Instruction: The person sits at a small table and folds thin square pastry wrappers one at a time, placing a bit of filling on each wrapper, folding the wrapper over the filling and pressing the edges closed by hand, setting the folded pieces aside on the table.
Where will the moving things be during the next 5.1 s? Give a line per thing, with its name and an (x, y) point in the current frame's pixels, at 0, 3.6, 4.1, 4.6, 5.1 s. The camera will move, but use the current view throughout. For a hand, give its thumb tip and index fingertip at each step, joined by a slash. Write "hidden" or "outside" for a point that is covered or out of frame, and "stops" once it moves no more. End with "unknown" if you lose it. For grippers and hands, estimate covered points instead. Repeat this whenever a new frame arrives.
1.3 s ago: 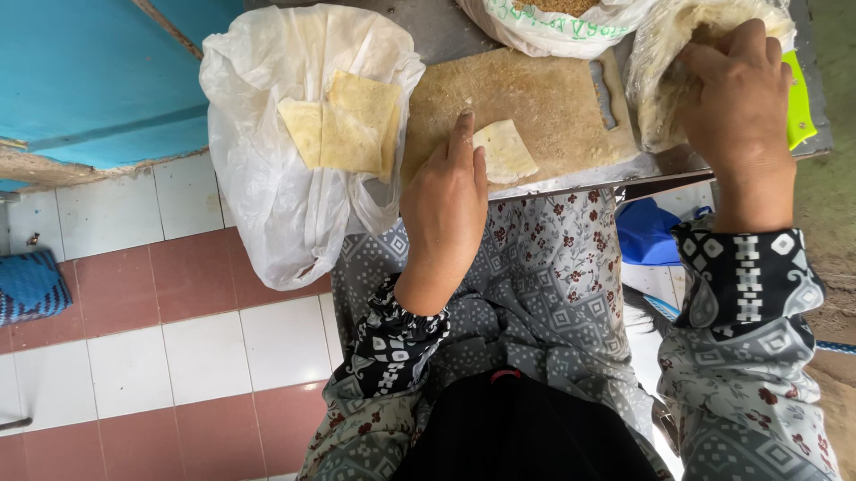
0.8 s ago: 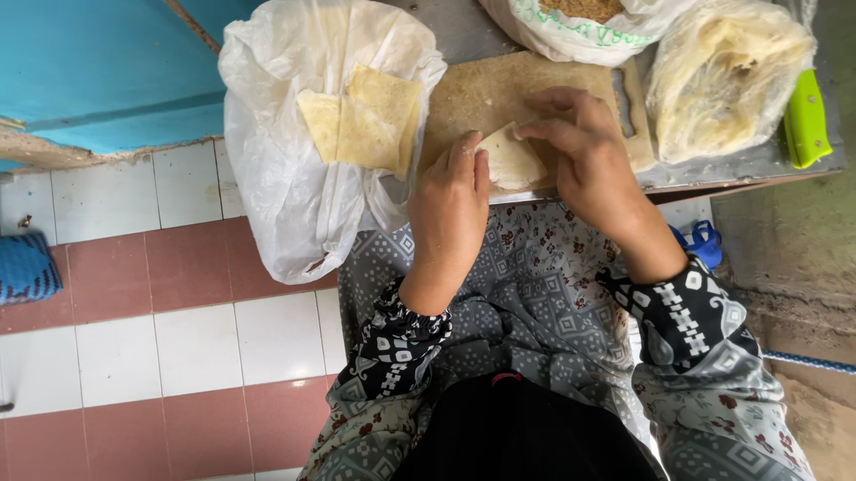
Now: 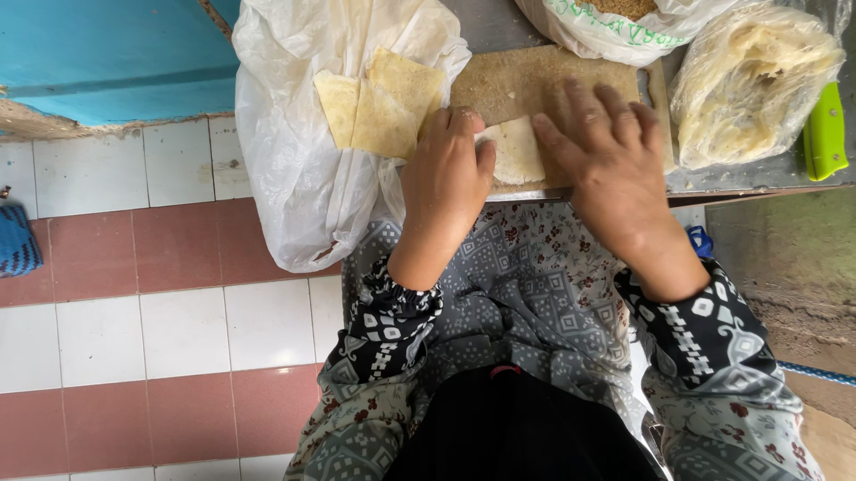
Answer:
thin pale pastry wrapper: (515, 151) (515, 150) (524, 150) (508, 154) (489, 160)
small white plastic spoon: hidden hidden hidden (642, 16) (530, 156)
left hand: (489, 144)/(476, 129) (471, 149)/(462, 126) (496, 144)/(480, 147) (476, 150)/(466, 151) (464, 160)/(456, 143)

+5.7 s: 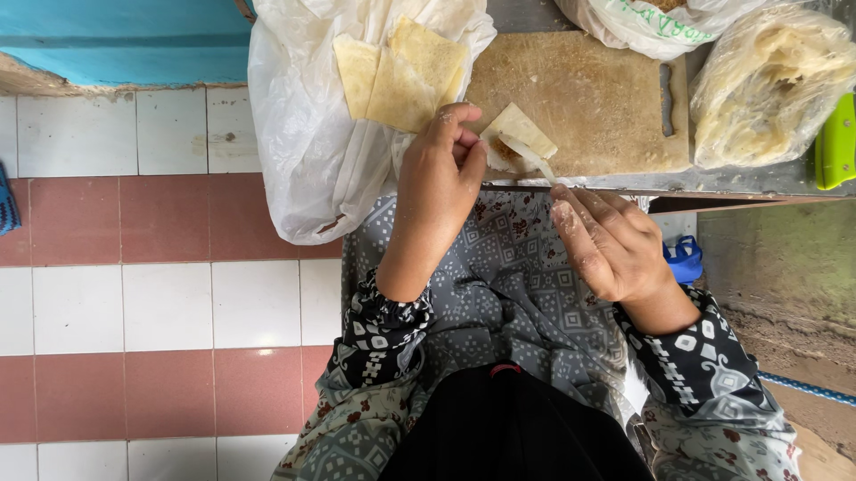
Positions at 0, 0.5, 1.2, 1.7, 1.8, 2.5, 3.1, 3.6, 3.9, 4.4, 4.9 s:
left hand: (483, 143)/(475, 112) (508, 149)/(503, 97) (505, 154)/(505, 139) (504, 155)/(508, 134) (503, 159)/(508, 146) (514, 155)/(506, 146) (507, 158)/(502, 138) (508, 131)/(495, 127) (506, 145)/(497, 132) (501, 122)/(488, 125) (506, 141)/(508, 89)

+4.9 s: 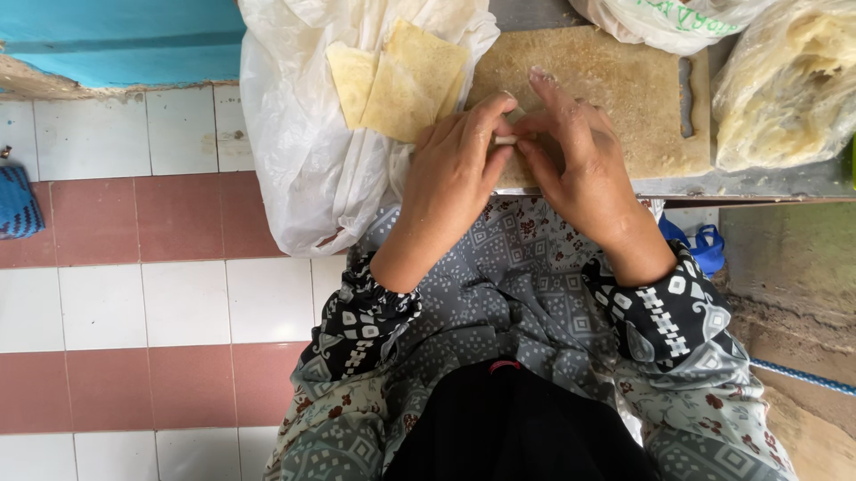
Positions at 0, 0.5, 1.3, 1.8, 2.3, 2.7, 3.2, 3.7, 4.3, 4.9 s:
thin pale pastry wrapper: (507, 138) (515, 124) (509, 103) hidden hidden hidden hidden hidden hidden hidden
thin pale pastry wrapper: hidden hidden hidden hidden (392, 79) (407, 78) (485, 103) (496, 145) (535, 160) (555, 172)
left hand: (507, 149)/(507, 99) (499, 154)/(504, 123) (381, 133)/(353, 73) (350, 144)/(305, 92) (344, 139)/(322, 111) (354, 137)/(349, 129) (485, 136)/(466, 98) (474, 174)/(481, 148) (523, 192)/(520, 169) (539, 195)/(540, 176)
right hand: (525, 146)/(538, 73) (532, 139)/(539, 88) (518, 104)/(549, 13) unknown

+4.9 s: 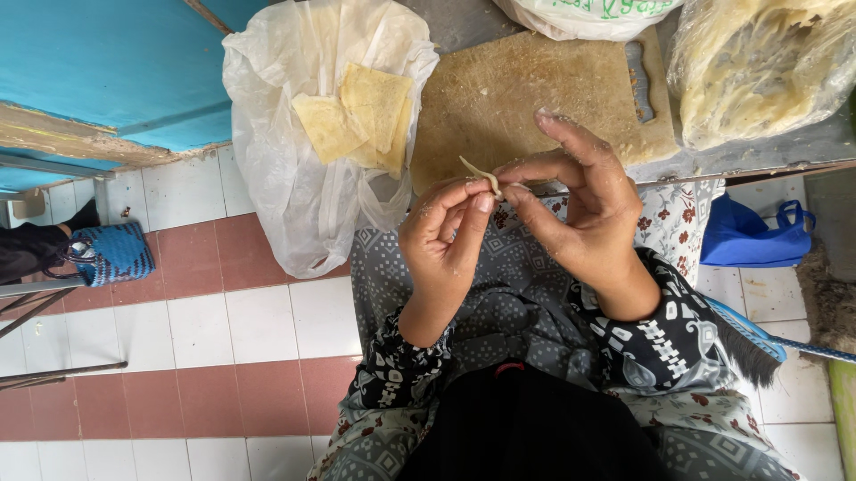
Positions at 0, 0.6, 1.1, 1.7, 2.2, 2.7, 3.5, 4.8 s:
thin pale pastry wrapper: (486, 178) (469, 179) (469, 175) (498, 164) (485, 169) (541, 179) (535, 149) (505, 148)
thin yellowish pastry wrapper sheets: hidden hidden hidden (389, 177) (334, 96) stops
left hand: (484, 201)/(482, 182) (470, 196)/(472, 182) (474, 198)/(468, 182) (342, 197)/(334, 179) (449, 152)/(487, 170) (537, 170)/(537, 154) (525, 131)/(522, 120) (483, 142)/(468, 139)
right hand: (507, 194)/(547, 116) (497, 201)/(530, 146) (488, 196)/(520, 137) (561, 151)/(566, 108) (518, 149)/(530, 110) (669, 162)/(666, 139) (823, 49)/(773, 40) (570, 133)/(521, 107)

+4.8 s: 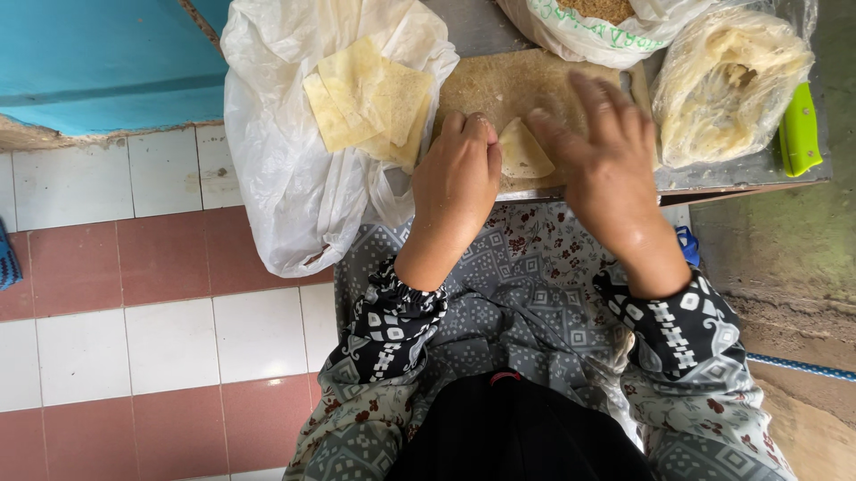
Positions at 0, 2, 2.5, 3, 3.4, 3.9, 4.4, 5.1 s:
small white plastic spoon: hidden hidden (556, 145) (547, 151) (617, 54) (572, 3) stops
left hand: (499, 144)/(487, 140) (501, 142)/(494, 138) (493, 152)/(488, 140) (500, 154)/(492, 134) (510, 153)/(505, 128) (513, 156)/(507, 125) (510, 154)/(506, 147) (510, 156)/(512, 137)

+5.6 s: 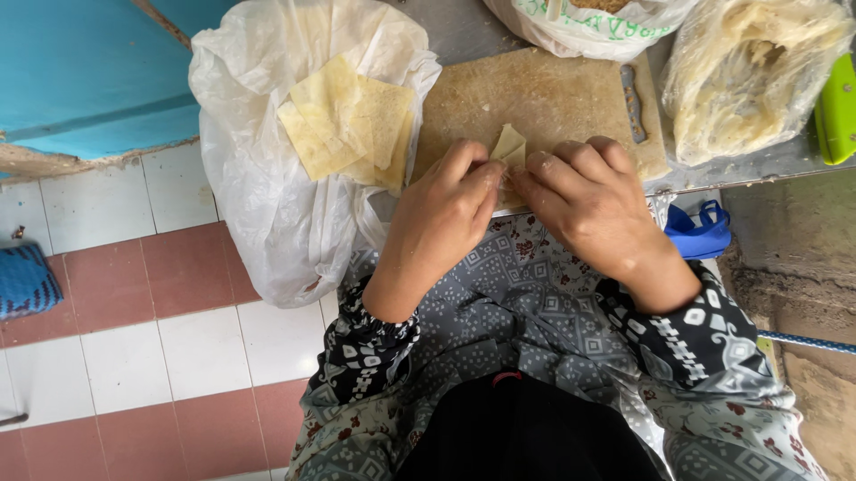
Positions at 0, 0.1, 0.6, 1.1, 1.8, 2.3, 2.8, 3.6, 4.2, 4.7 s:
thin pale pastry wrapper: (508, 154) (508, 154) (511, 150) (506, 154) (505, 149) (509, 154) (498, 147) (507, 136) (505, 116) (476, 89)
left hand: (499, 184)/(500, 167) (504, 191)/(500, 172) (511, 168)/(499, 167) (501, 179)/(497, 164) (498, 161)/(498, 150) (500, 161)/(491, 148) (499, 162)/(504, 109) (487, 170)/(495, 127) (453, 126)/(438, 64) (288, 182)/(235, 144)
right hand: (535, 198)/(523, 173) (527, 184)/(525, 167) (523, 182)/(526, 166) (520, 174)/(519, 158) (520, 164)/(519, 148) (511, 172)/(520, 132) (513, 159)/(524, 121) (525, 153)/(533, 106) (542, 128)/(560, 51) (461, 80)/outside

